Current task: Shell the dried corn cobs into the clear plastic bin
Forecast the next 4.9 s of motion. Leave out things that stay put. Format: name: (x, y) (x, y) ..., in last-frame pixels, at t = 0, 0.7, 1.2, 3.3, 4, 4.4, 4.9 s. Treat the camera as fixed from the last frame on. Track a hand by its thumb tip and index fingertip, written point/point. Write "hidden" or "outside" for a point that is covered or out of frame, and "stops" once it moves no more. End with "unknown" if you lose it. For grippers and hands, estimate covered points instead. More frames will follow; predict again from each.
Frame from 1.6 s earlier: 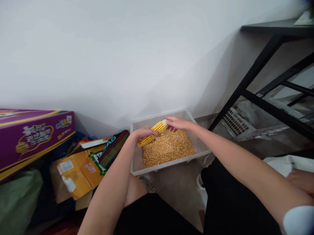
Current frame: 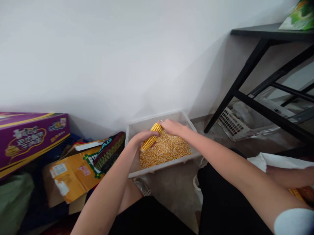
right hand: (164, 129)/(158, 124) (163, 127)/(161, 129) (159, 124)/(158, 116) (161, 123)/(158, 122) (158, 126)/(159, 124) (159, 129)/(159, 129) (159, 127)/(163, 128)

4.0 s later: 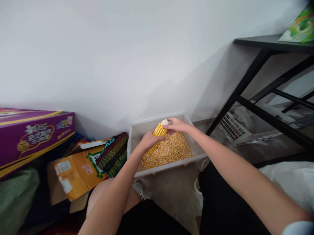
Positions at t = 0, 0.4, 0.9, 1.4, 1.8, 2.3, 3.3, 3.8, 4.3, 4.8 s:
left hand: (162, 140)/(160, 138) (161, 144)/(160, 142) (164, 144)/(160, 140) (169, 144)/(164, 139) (166, 145)/(161, 141) (161, 145)/(156, 142) (159, 139)/(154, 136) stops
right hand: (162, 127)/(163, 125) (163, 130)/(163, 130) (164, 129)/(167, 129) (173, 128)/(172, 130) (167, 131)/(167, 132) (165, 135)/(160, 130) (163, 124)/(162, 125) (161, 125)/(161, 122) (163, 124)/(161, 122) (161, 125)/(161, 126)

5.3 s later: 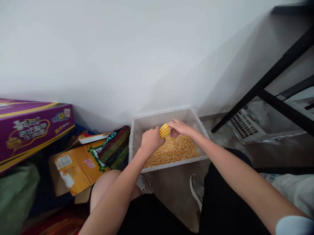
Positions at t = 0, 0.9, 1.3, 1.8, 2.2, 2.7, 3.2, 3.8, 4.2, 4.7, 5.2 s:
left hand: (163, 138)/(159, 133) (160, 138)/(158, 132) (161, 137)/(160, 131) (161, 139)/(159, 133) (163, 139)/(159, 134) (167, 131)/(164, 130) (170, 132)/(165, 131) (170, 132)/(164, 132) (171, 133)/(165, 133) (171, 133)/(167, 136) (172, 133)/(165, 133)
right hand: (168, 125)/(169, 127) (167, 125)/(167, 126) (168, 123)/(168, 124) (165, 124)/(166, 126) (168, 123)/(166, 125) (167, 121)/(163, 122) (168, 119)/(163, 123) (168, 118)/(162, 124) (167, 118)/(162, 125) (165, 123)/(163, 127) (169, 120)/(163, 125)

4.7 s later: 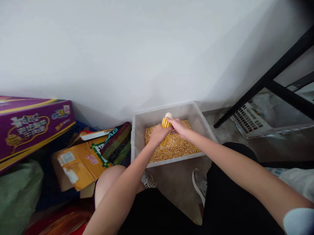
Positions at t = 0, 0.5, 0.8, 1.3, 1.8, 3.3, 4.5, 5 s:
dried yellow corn cob: (165, 129) (166, 128) (165, 129) (169, 129) (167, 130) (166, 130) (164, 130) (158, 129)
left hand: (173, 128)/(169, 131) (174, 128)/(167, 129) (173, 130)/(164, 128) (176, 130)/(168, 129) (172, 132)/(165, 128) (170, 133)/(164, 126) (166, 133)/(162, 122) (161, 133)/(159, 122)
right hand: (166, 118)/(165, 123) (170, 115)/(165, 120) (167, 117)/(164, 123) (174, 115)/(169, 122) (172, 114)/(173, 117) (172, 120)/(173, 115) (169, 120)/(170, 116) (166, 121)/(166, 115)

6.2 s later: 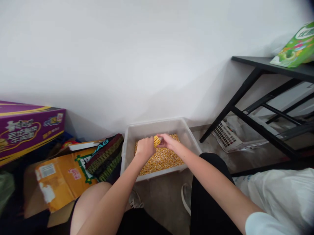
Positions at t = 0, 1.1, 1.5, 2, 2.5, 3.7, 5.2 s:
dried yellow corn cob: (152, 143) (154, 141) (154, 143) (153, 143) (157, 144) (157, 141) (158, 139)
left hand: (153, 147)/(152, 142) (155, 145)/(154, 140) (156, 145)/(155, 141) (155, 145)/(153, 142) (156, 146)/(157, 141) (157, 146)/(155, 136) (162, 144)/(158, 139)
right hand: (157, 136)/(157, 137) (160, 132)/(158, 135) (161, 135)/(158, 136) (158, 135)/(156, 136) (156, 135)/(158, 136) (157, 133)/(160, 133) (162, 127)/(158, 131)

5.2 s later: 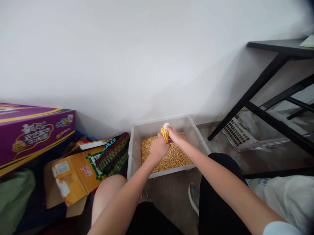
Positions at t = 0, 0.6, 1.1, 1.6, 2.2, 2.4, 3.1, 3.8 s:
dried yellow corn cob: (163, 138) (162, 139) (162, 140) (163, 140) (163, 140) (164, 139) (167, 141) (166, 146)
left hand: (168, 143)/(163, 138) (171, 142)/(163, 137) (168, 143)/(160, 139) (169, 143)/(162, 138) (169, 144)/(164, 138) (169, 143)/(166, 138) (175, 143)/(172, 139) (173, 147)/(172, 145)
right hand: (167, 126)/(163, 130) (164, 131)/(162, 132) (164, 132)/(161, 134) (167, 126)/(163, 132) (168, 133)/(164, 135) (173, 129)/(170, 130) (169, 128)/(166, 133) (165, 137)/(164, 140)

